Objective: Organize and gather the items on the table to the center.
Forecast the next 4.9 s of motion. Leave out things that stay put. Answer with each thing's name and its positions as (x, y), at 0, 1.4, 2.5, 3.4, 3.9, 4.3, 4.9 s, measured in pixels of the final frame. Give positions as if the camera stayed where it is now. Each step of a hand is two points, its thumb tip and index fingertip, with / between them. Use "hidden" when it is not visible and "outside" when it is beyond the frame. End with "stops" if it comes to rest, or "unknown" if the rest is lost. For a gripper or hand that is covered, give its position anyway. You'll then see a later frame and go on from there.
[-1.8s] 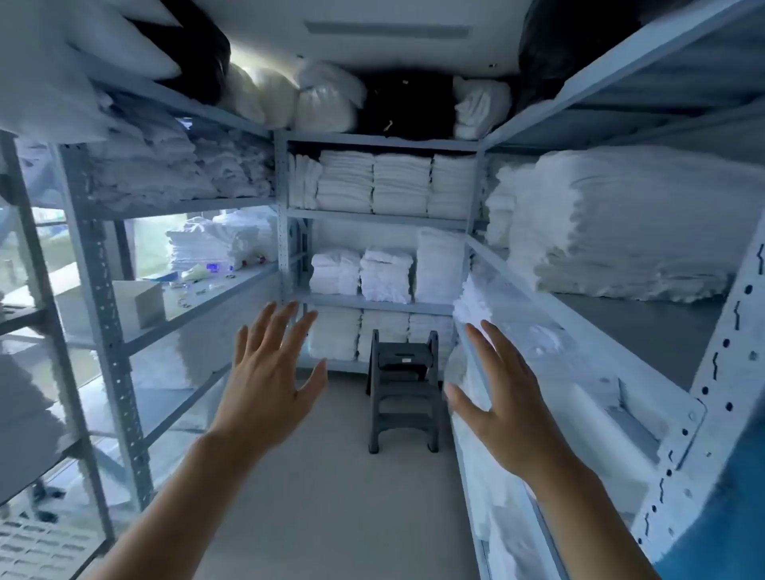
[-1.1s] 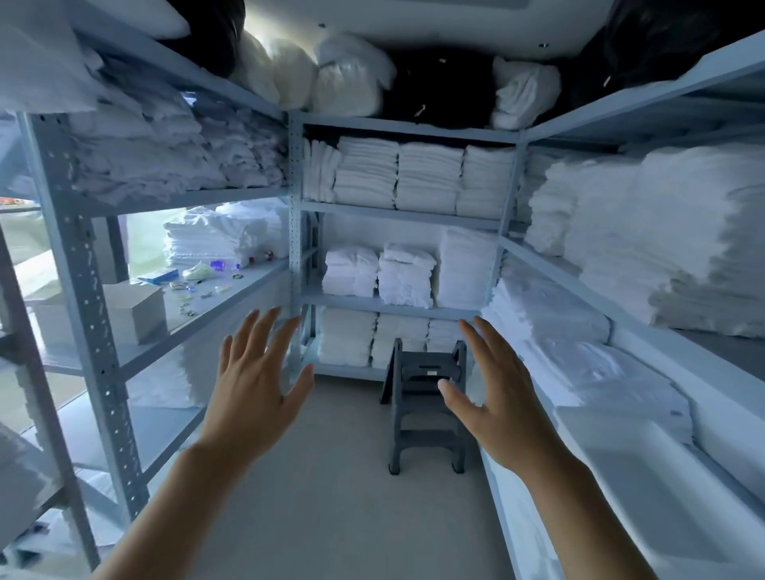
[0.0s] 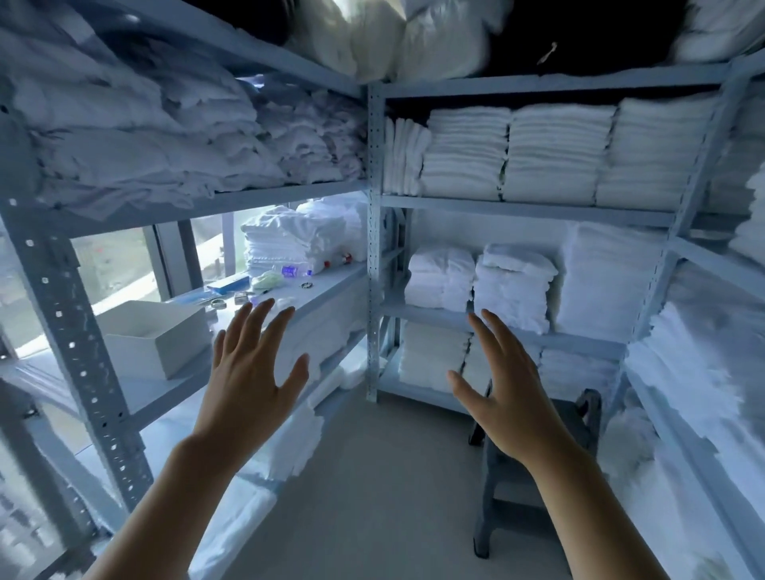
left hand: (301, 354)/(288, 311) (240, 261)/(232, 245) (294, 241)/(283, 230) (264, 260)/(255, 254) (255, 267)/(244, 263) (245, 284)/(229, 283) (236, 315)/(213, 318)
right hand: (451, 371)/(472, 310) (309, 264)/(321, 239) (335, 237)/(339, 218) (294, 254)/(297, 241) (282, 258)/(281, 248) (268, 271)/(263, 262) (251, 294)/(241, 288)

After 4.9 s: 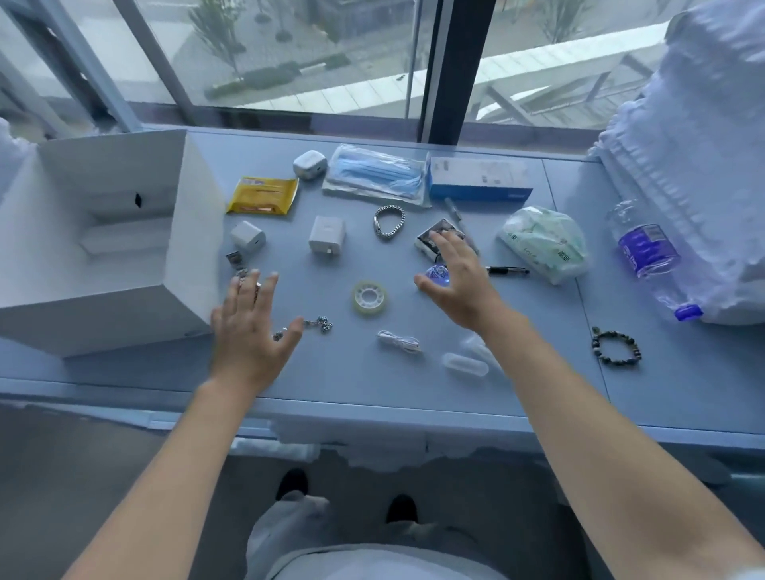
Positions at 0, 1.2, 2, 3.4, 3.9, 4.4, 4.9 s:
silver wristwatch: (239, 268) (395, 294) (392, 293) (412, 348) stops
silver pearl necklace: (305, 326) hidden hidden (395, 381) stops
small white charger: (247, 236) (247, 236) (247, 236) (302, 245) (340, 319) (347, 346) (346, 354)
large white charger: (326, 234) (326, 234) (326, 234) (335, 250) (368, 317) (375, 334) (374, 333)
silver chain bracelet: (388, 221) (388, 221) (388, 221) (361, 220) (375, 270) (377, 288) (377, 288)
small black box: (438, 238) (435, 271) stops
small blue bottle: (438, 275) (447, 316) (449, 309) hidden (458, 314) stops
clear tape roll: (369, 297) (435, 305) (432, 338) stops
left hand: (299, 320)/(274, 280) (447, 356)/(420, 303) (429, 353)/(407, 317) (331, 277)/(321, 233) (378, 359)/(356, 304) (391, 378)/(361, 324) (322, 257)/(295, 222)
right hand: (418, 277)/(431, 236) (445, 332)/(447, 288) (436, 346)/(447, 301) (334, 260)/(336, 224) (367, 330)/(354, 292) (379, 351)/(369, 298) (342, 273)/(342, 226)

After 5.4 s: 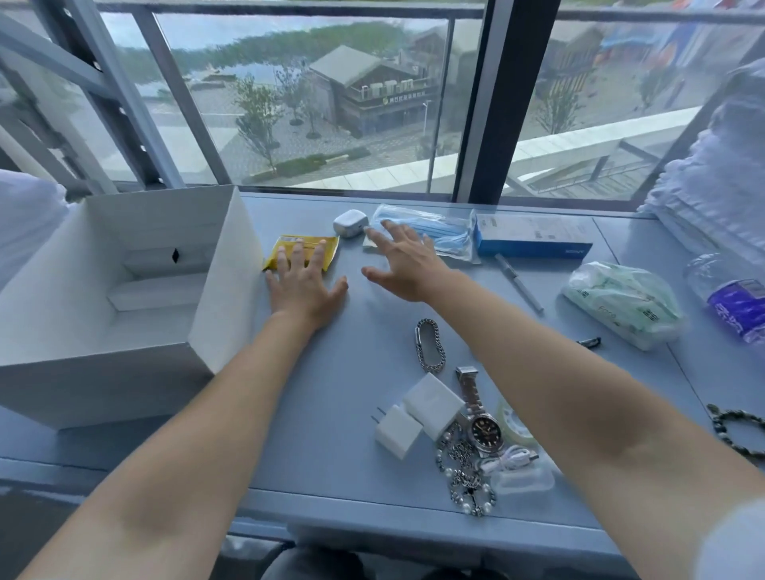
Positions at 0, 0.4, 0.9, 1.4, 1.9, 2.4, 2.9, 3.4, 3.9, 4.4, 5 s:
yellow wipes packet: (301, 251) (308, 264) (316, 290) (326, 344) (338, 382) (328, 382) stops
white earbud case: (350, 222) (346, 225) (351, 251) (358, 295) (356, 326) stops
pack of blue face masks: (430, 232) (436, 233) (443, 252) (452, 289) (459, 299) (448, 305) stops
green and white tissue pack: (623, 304) (623, 304) (623, 304) (623, 304) (623, 304) (623, 304) (623, 304) (623, 304) (623, 304) (623, 304) (594, 300)
black gel pen: (586, 343) (586, 343) (586, 343) (586, 343) (586, 343) (597, 369) (610, 399) (691, 436) (716, 433) outside outside
gray translucent pen: (519, 283) (519, 283) (519, 283) (519, 283) (519, 283) (519, 283) (571, 339) (612, 364) (667, 417) (748, 440) (748, 440)
left hand: (343, 278)/(320, 244) (345, 292)/(329, 260) (348, 326)/(338, 294) (357, 390)/(352, 353) (392, 434)/(372, 377) (533, 377)/(509, 330) (589, 406)/(559, 356) (594, 453)/(578, 404) (598, 443)/(580, 398) (589, 434)/(582, 386) (586, 402)/(576, 353)
right hand: (364, 270)/(371, 229) (343, 248)/(347, 211) (361, 272)/(352, 240) (376, 322)/(355, 286) (402, 338)/(377, 299) (533, 338)/(537, 300) (578, 407)/(574, 369) (613, 424)/(600, 390) (630, 435)/(625, 423) (628, 409)/(628, 383) (610, 344)/(607, 306)

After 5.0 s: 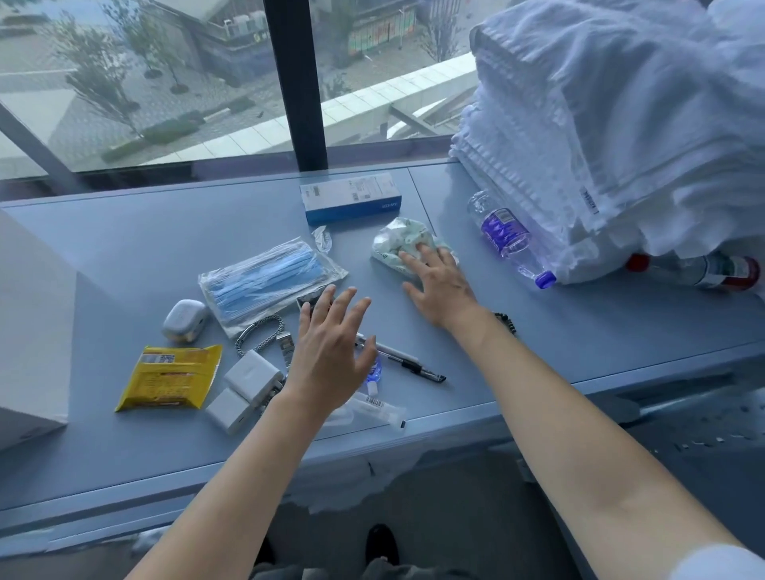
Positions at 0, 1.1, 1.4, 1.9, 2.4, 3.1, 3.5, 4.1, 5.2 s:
blue and white carton: (350, 199) (350, 199) (350, 199) (350, 199) (350, 199) (338, 201) (270, 227) (251, 243) (260, 241)
green and white tissue pack: (409, 245) (383, 285) (382, 286) (387, 296) stops
purple-label plastic bottle: (508, 237) (508, 237) (508, 237) (508, 237) (508, 237) (508, 237) (508, 237) (508, 237) (422, 231)
dark bead bracelet: (506, 323) (442, 336) (415, 334) (415, 338) stops
left hand: (370, 338)/(363, 301) (387, 317)/(391, 284) (390, 330)/(392, 288) (481, 317)/(480, 278) (418, 279)/(405, 247) (306, 295)/(293, 276) (275, 294)/(261, 267) (297, 284)/(277, 250) (406, 280)/(394, 255)
right hand: (406, 283)/(404, 252) (459, 357)/(444, 333) (430, 348)/(418, 320) (551, 333)/(547, 303) (472, 276)/(462, 245) (361, 228)/(343, 199) (303, 249)/(270, 224) (329, 269)/(305, 232) (447, 258)/(433, 219)

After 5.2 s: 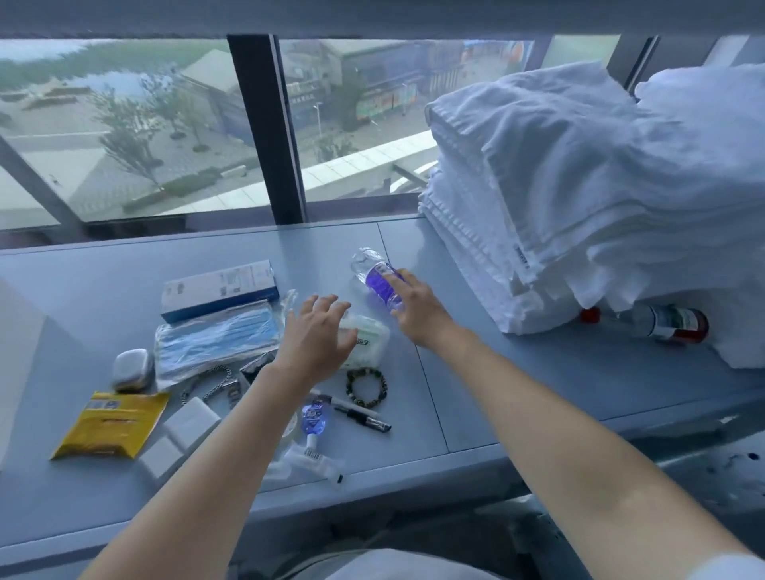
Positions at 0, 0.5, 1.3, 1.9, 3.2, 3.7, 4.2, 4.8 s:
purple-label plastic bottle: (381, 281) (317, 294) (329, 297) stops
red-label plastic bottle: (651, 321) (651, 321) (651, 321) (651, 312) (457, 359) (403, 353) (404, 352) (412, 349)
left hand: (355, 329)/(347, 304) (311, 345)/(303, 319) (589, 364)/(587, 328) (629, 348)/(646, 308) (451, 411)/(446, 370) (414, 399)/(383, 368) (381, 404)/(361, 387) (277, 417)/(268, 388)
right hand: (400, 308)/(386, 270) (337, 311)/(321, 283) (639, 368)/(634, 329) (674, 360)/(659, 309) (474, 388)/(446, 353) (413, 377)/(380, 340) (444, 348)/(398, 324) (359, 380)/(322, 353)

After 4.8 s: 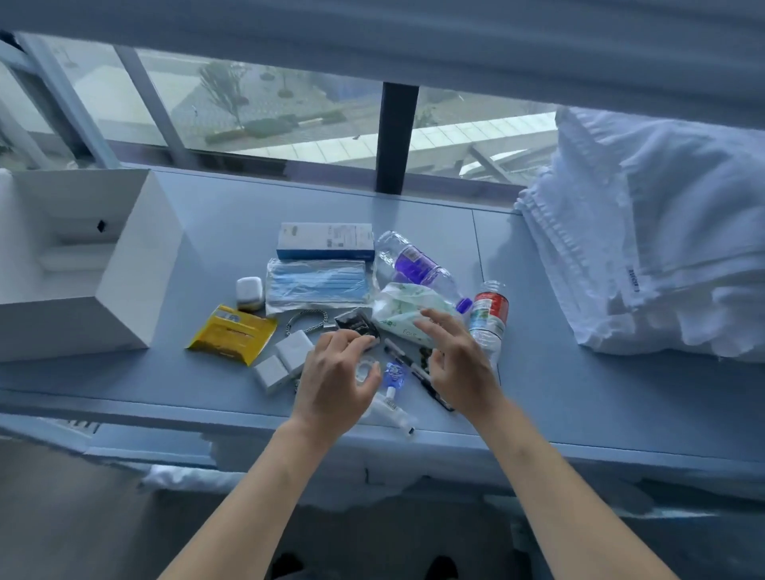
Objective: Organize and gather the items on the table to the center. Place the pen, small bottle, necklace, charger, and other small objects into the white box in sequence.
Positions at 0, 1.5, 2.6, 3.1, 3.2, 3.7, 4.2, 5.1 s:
black gel pen: (421, 379) (435, 378) (289, 339) (152, 306) (136, 297) (44, 275) (31, 281) (22, 311)
gray translucent pen: (405, 359) (429, 371) (287, 332) (156, 301) (141, 292) (46, 269) (36, 277) (32, 305)
left hand: (373, 365)/(369, 338) (418, 370)/(425, 365) (258, 346)/(261, 344) (119, 311)/(111, 307) (102, 303)/(91, 299) (13, 285)/outside (6, 288)/outside outside
right hand: (446, 353)/(419, 322) (455, 386)/(451, 383) (300, 348)/(292, 340) (171, 311)/(159, 306) (157, 300)/(145, 296) (71, 273)/(59, 272) (47, 282)/(38, 277) (34, 317)/(27, 311)

